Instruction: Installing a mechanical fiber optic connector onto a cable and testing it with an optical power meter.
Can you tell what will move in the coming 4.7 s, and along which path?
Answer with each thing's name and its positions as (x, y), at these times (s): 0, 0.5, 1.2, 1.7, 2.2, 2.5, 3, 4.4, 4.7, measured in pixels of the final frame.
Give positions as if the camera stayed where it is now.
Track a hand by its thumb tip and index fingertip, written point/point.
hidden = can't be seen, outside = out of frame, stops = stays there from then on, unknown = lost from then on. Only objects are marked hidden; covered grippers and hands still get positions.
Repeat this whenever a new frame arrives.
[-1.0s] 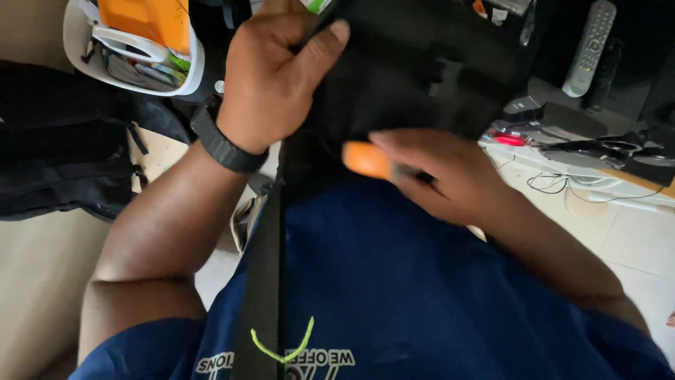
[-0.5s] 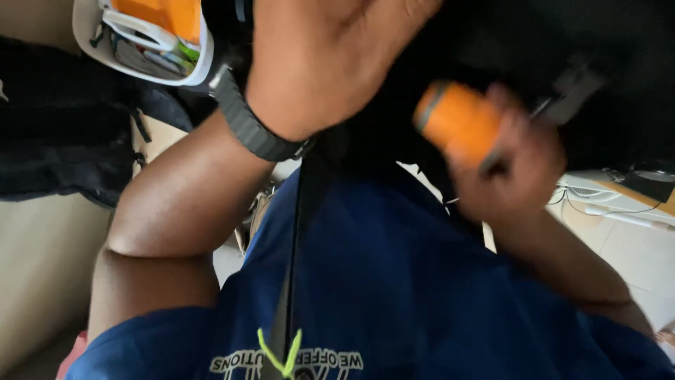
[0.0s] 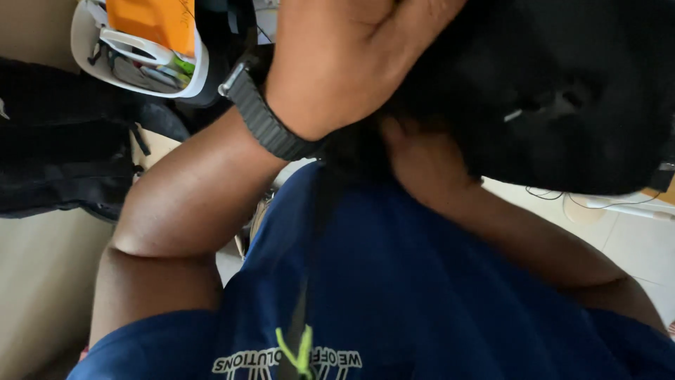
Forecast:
black tool bag: (527, 95) (477, 148) (444, 199) hidden hidden hidden hidden hidden hidden
fiber cable with green connector: (387, 3) (419, 8) (332, 100) (331, 105) (325, 99) (321, 97) (320, 97) (426, 94) (571, 74)
orange and black pliers: hidden (496, 29) (496, 29) (496, 29) (496, 29) (529, 32) (556, 47) (584, 41) (584, 41)
left hand: outside/(438, 9) (400, 106)/(396, 57) (317, 110)/(325, 98) (323, 117)/(327, 104) (322, 113)/(326, 103) (317, 109)/(321, 102) (314, 108)/(321, 96) (357, 128)/(357, 124) (300, 107)/(300, 101)
right hand: (384, 143)/(374, 124) (413, 173)/(397, 162) (402, 162)/(399, 164) (452, 202)/(448, 202) (453, 67)/(489, 39) (478, 73)/(513, 48) (523, 65)/(559, 56) (424, 102)/(427, 90) (568, 79)/(575, 72)

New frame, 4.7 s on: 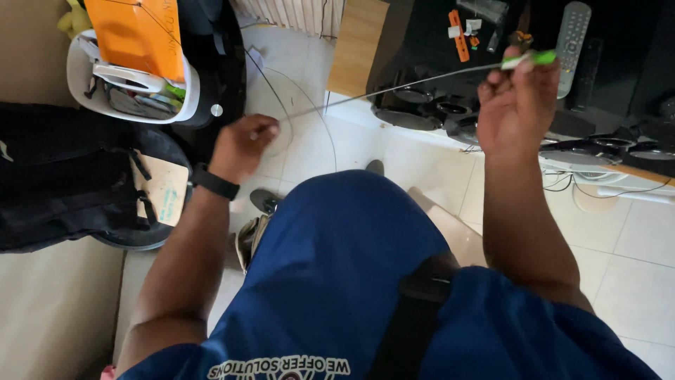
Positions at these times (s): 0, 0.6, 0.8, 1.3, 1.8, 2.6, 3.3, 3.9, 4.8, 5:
fiber cable with green connector: (529, 60) (379, 113) (362, 121) (335, 116) (329, 115) (339, 131) (339, 145) (348, 168) (356, 139) (348, 137)
left hand: (278, 136)/(278, 130) (346, 134)/(347, 113) (350, 134)/(353, 121) (326, 130)/(328, 114) (321, 129)/(322, 116) (326, 140)/(327, 130) (327, 152)/(325, 142) (347, 175)/(336, 170) (287, 131)/(300, 115) (303, 122)/(313, 117)
right hand: (529, 65)/(535, 56) (385, 120)/(390, 107) (379, 128)/(376, 111) (463, 46)/(465, 39) (467, 49)/(470, 44) (369, 123)/(368, 112) (362, 141)/(359, 134) (356, 171)/(355, 162) (369, 153)/(375, 143) (356, 152)/(362, 143)

